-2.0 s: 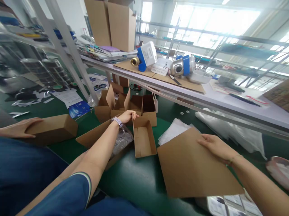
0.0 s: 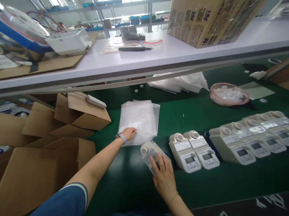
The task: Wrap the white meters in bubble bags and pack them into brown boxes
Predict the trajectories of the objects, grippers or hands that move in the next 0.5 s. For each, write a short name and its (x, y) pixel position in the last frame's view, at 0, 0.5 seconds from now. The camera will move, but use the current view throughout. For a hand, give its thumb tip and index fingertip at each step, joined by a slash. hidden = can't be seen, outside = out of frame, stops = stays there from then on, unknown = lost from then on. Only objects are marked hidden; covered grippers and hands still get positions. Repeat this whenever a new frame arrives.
right hand: (155, 170)/(151, 155) (159, 172)/(160, 152)

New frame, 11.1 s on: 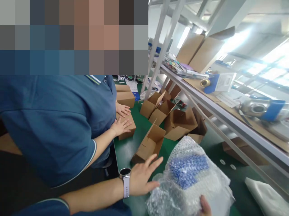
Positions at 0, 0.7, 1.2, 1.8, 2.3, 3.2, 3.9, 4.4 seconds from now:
brown cardboard box: (150, 144) (150, 144) (140, 149) (136, 121) (142, 136) stops
brown cardboard box: (180, 124) (180, 124) (180, 124) (180, 124) (177, 133) (180, 157) stops
white meter with blue base: hidden (133, 151) (135, 152) (136, 126) (145, 132) hidden hidden hidden
clear bubble bag: hidden (134, 153) (135, 152) (137, 126) (145, 132) hidden hidden hidden
clear bubble bag: hidden hidden hidden (201, 188) (201, 188) (201, 188) (201, 188) (205, 196)
left hand: (158, 186)/(163, 161) (125, 165)/(120, 158) (124, 171)/(127, 171) (153, 144)/(155, 136) (185, 154)/(181, 148) outside outside/(202, 208) outside

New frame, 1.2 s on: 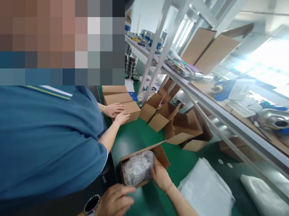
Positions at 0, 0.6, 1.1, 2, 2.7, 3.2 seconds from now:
brown cardboard box: (144, 164) (139, 132) (145, 149) stops
brown cardboard box: (183, 128) (183, 128) (183, 142) (188, 170) stops
white meter with blue base: (138, 168) (138, 138) (148, 145) hidden hidden hidden
clear bubble bag: (138, 168) (139, 138) (148, 145) hidden hidden hidden
clear bubble bag: hidden (204, 195) (204, 195) (204, 195) (204, 195) (209, 202)
left hand: (129, 203)/(132, 201) (160, 161)/(161, 150) (191, 165)/(186, 158) outside outside outside
right hand: (153, 164)/(153, 153) (162, 198)/(164, 182) outside outside outside outside

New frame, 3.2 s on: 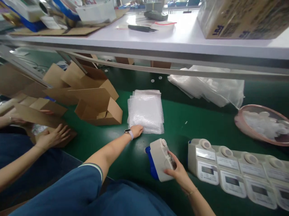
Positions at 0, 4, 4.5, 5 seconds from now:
brown cardboard box: (98, 109) (86, 104) (43, 119) hidden
white meter with blue base: (160, 160) (92, 112) (66, 125) hidden
clear bubble bag: (146, 112) (107, 113) (86, 126) hidden
right hand: (166, 170)/(168, 152) (96, 100)/(99, 102) (71, 110)/(74, 113) (59, 139)/(61, 128)

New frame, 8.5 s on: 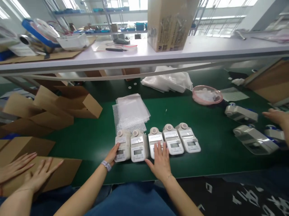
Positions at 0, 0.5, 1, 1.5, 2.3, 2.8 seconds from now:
white meter with blue base: (122, 146) (122, 146) (127, 146) (132, 144) (128, 152) (129, 149)
white meter with blue base: (188, 138) (188, 138) (190, 137) (194, 137) (189, 143) (189, 143)
left hand: (120, 144)/(123, 143) (118, 144)/(122, 146) (128, 141)/(129, 141) (136, 152)/(127, 139) (130, 154)/(131, 145) (140, 168)/(140, 146)
right hand: (147, 160)/(155, 145) (166, 159)/(171, 142) (188, 150)/(193, 136) (181, 159)/(181, 141) (161, 150)/(157, 145) (166, 164)/(159, 148)

